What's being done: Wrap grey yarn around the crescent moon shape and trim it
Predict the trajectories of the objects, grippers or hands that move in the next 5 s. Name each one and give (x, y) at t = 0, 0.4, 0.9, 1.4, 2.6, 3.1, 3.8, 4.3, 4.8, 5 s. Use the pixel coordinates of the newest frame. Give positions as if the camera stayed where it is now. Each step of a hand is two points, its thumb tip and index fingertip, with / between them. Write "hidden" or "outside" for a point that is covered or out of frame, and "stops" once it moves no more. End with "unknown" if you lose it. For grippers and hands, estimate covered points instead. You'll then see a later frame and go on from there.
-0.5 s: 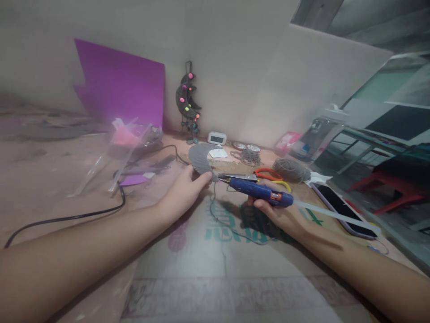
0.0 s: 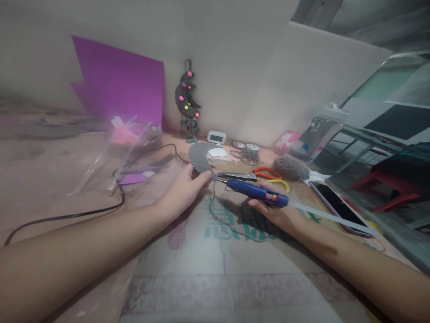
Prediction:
blue hot glue gun: (256, 193) (255, 193) (255, 193) (254, 193) (280, 158) (237, 140) (234, 145) stops
grey yarn-wrapped crescent moon: (198, 157) (199, 157) (200, 158) (200, 158) (198, 155) (196, 152) (195, 150) (187, 151) stops
left hand: (211, 172)/(211, 171) (212, 172)/(211, 172) (213, 172)/(212, 172) (213, 172)/(212, 171) (213, 172)/(213, 168) (215, 174)/(215, 166) (216, 172)/(217, 162) (215, 173)/(216, 167) stops
right hand: (246, 198)/(252, 198) (246, 199)/(250, 197) (244, 199)/(250, 197) (244, 198)/(251, 198) (274, 160)/(262, 174) (237, 146)/(239, 149) (234, 173)/(231, 171) (220, 194)/(220, 195) (222, 192)/(229, 194) (222, 190)/(221, 184)

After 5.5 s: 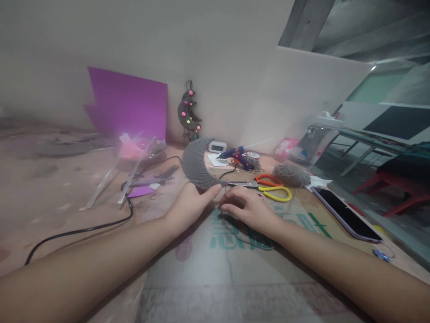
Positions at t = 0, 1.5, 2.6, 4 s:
grey yarn-wrapped crescent moon: (193, 164) (218, 188) stops
left hand: (221, 185)/(222, 181) (225, 199)/(224, 189) (225, 198)/(224, 191) (223, 200)/(228, 184)
right hand: (223, 205)/(223, 206) (235, 191)/(232, 200) (238, 196)/(238, 207) (234, 197)/(235, 207)

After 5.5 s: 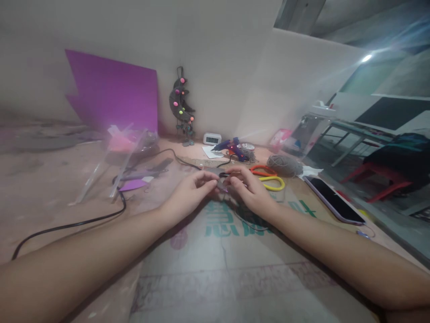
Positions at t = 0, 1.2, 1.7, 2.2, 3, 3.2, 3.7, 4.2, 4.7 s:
grey yarn-wrapped crescent moon: (215, 180) (216, 176) (219, 177) (214, 173) (211, 174) (213, 174) (216, 173) (215, 172) (211, 165)
left hand: (220, 182)/(219, 182) (213, 182)/(215, 175) (217, 182)/(223, 174) (212, 176)/(213, 175) (219, 188)/(224, 188) (221, 193)/(226, 193) (224, 199)/(221, 193) (221, 193)/(220, 190) (218, 185)/(214, 183)
right hand: (231, 179)/(225, 175) (231, 177)/(219, 176) (232, 180)/(222, 172) (226, 183)/(224, 185) (225, 195)/(222, 195) (227, 187)/(224, 189) (229, 185)/(225, 187) (231, 184)/(228, 187) (239, 186)/(237, 189)

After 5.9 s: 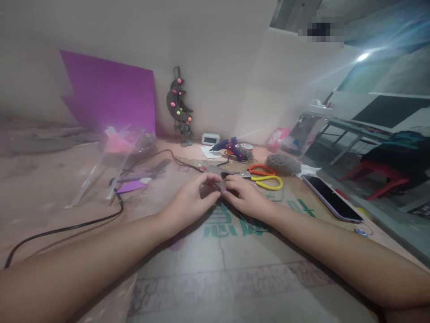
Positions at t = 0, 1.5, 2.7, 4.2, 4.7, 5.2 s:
grey yarn-wrapped crescent moon: (216, 178) (225, 164) (198, 161) (193, 161) (199, 162) (201, 163)
small pink thread snips: hidden hidden (242, 184) (229, 187) stops
left hand: (216, 193)/(220, 183) (218, 189)/(212, 185) (205, 168)/(206, 175) (204, 168)/(201, 176) (211, 172)/(206, 180) (211, 173)/(211, 177)
right hand: (221, 192)/(222, 197) (224, 185)/(225, 186) (242, 161)/(239, 164) (229, 191)/(222, 184) (227, 193)/(220, 192) (225, 192)/(225, 199)

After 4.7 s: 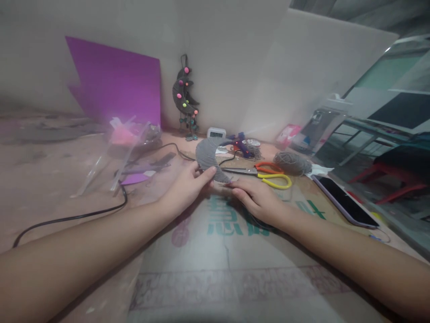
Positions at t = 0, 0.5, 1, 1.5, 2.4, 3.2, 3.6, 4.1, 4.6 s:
left hand: (218, 168)/(212, 175) (217, 169)/(217, 173) (218, 172)/(212, 180) (219, 172)/(213, 180) (207, 162)/(206, 173) stops
right hand: (233, 191)/(225, 189) (231, 190)/(230, 196) (232, 188)/(230, 195) (231, 188)/(231, 197) (236, 186)/(229, 188) stops

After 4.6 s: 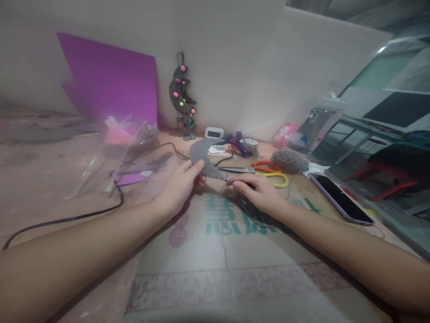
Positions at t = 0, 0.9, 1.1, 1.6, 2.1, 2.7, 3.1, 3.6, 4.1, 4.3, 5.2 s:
grey yarn-wrapped crescent moon: (200, 156) (202, 157) (202, 157) (202, 156) (202, 157) (201, 157) (202, 157) (201, 157) (202, 157) (202, 157) (213, 164)
left hand: (205, 163)/(203, 173) (206, 164)/(204, 173) (206, 164)/(203, 173) (206, 164)/(204, 173) (206, 164)/(204, 173) (206, 164)/(204, 173) (206, 164)/(204, 173) (206, 164)/(203, 173) (206, 164)/(205, 173) (206, 164)/(205, 173) (215, 172)/(214, 181)
right hand: (233, 183)/(227, 187) (231, 188)/(225, 187) (229, 191)/(224, 186) (231, 186)/(225, 187) (230, 189)/(225, 190) (230, 187)/(224, 186) (232, 185)/(226, 189) (232, 185)/(226, 188) (230, 188)/(224, 187) (230, 188)/(224, 186) (231, 192)/(228, 182)

